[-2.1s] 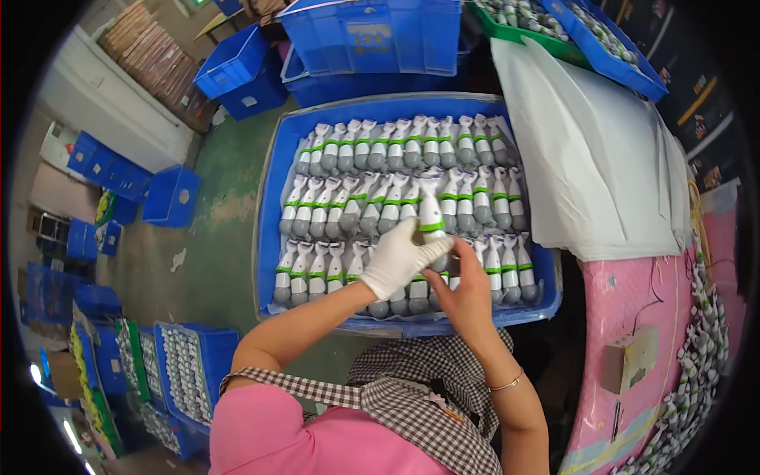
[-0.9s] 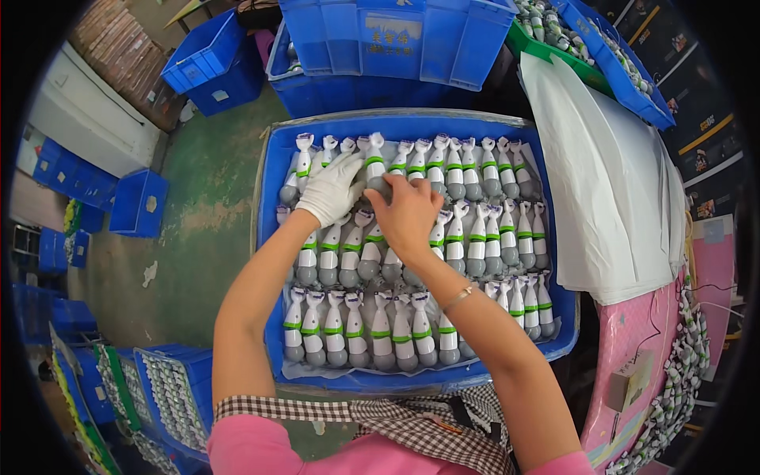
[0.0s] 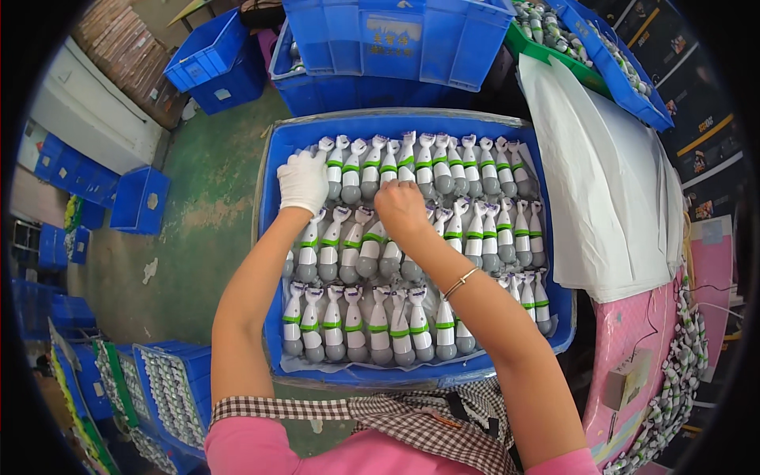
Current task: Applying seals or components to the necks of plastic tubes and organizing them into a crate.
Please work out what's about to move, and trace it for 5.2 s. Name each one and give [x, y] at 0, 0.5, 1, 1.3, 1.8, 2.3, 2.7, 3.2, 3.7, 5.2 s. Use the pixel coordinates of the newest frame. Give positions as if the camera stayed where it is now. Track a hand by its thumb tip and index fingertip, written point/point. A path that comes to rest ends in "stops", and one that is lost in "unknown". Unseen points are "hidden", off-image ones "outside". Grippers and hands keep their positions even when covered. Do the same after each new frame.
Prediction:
white and grey tube with green band: [393, 253] [393, 253] [393, 253] [393, 253] [393, 253] [393, 253] [393, 253] [393, 253] [393, 253] [376, 234]
left hand: [322, 168]/[322, 156] [330, 179]/[329, 161] [335, 174]/[338, 158] [362, 164]/[362, 150] [413, 163]/[409, 145] [455, 174]/[452, 150] [454, 171]/[442, 145] [287, 215]/[270, 191] [388, 194]/[383, 167] [393, 230]/[367, 220]
right hand: [389, 206]/[388, 198] [473, 270]/[471, 249] [553, 317]/[553, 312] [553, 316]/[555, 311] [550, 314]/[551, 311] [547, 315]/[549, 311] stops

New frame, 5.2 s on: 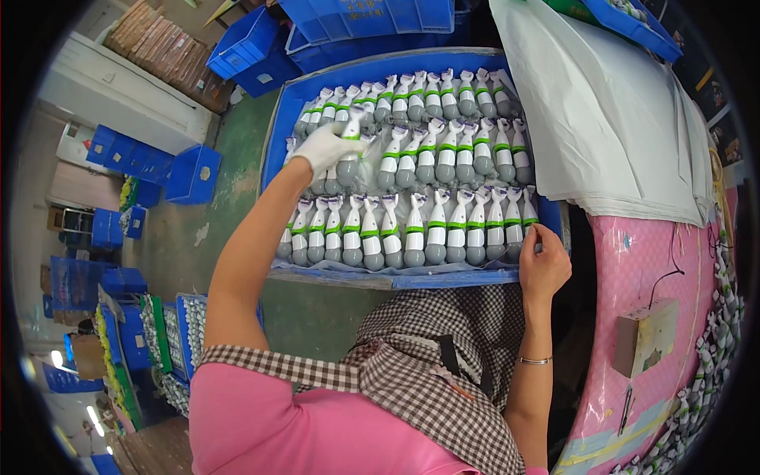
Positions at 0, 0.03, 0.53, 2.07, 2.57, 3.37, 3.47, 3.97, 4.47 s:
white and grey tube with green band: [369, 103] [369, 103] [369, 103] [369, 103] [369, 103] [357, 86] [347, 67] [351, 77] [361, 92]
white and grey tube with green band: [349, 147] [346, 141] [367, 158] [374, 174] stops
left hand: [366, 145]/[351, 143] [362, 139]/[347, 134] [377, 159]/[362, 148] [331, 142]/[330, 137] [360, 113]/[350, 107] [367, 95]/[355, 96] [359, 80]/[345, 74] [359, 80]/[354, 80] [368, 97]/[360, 86]

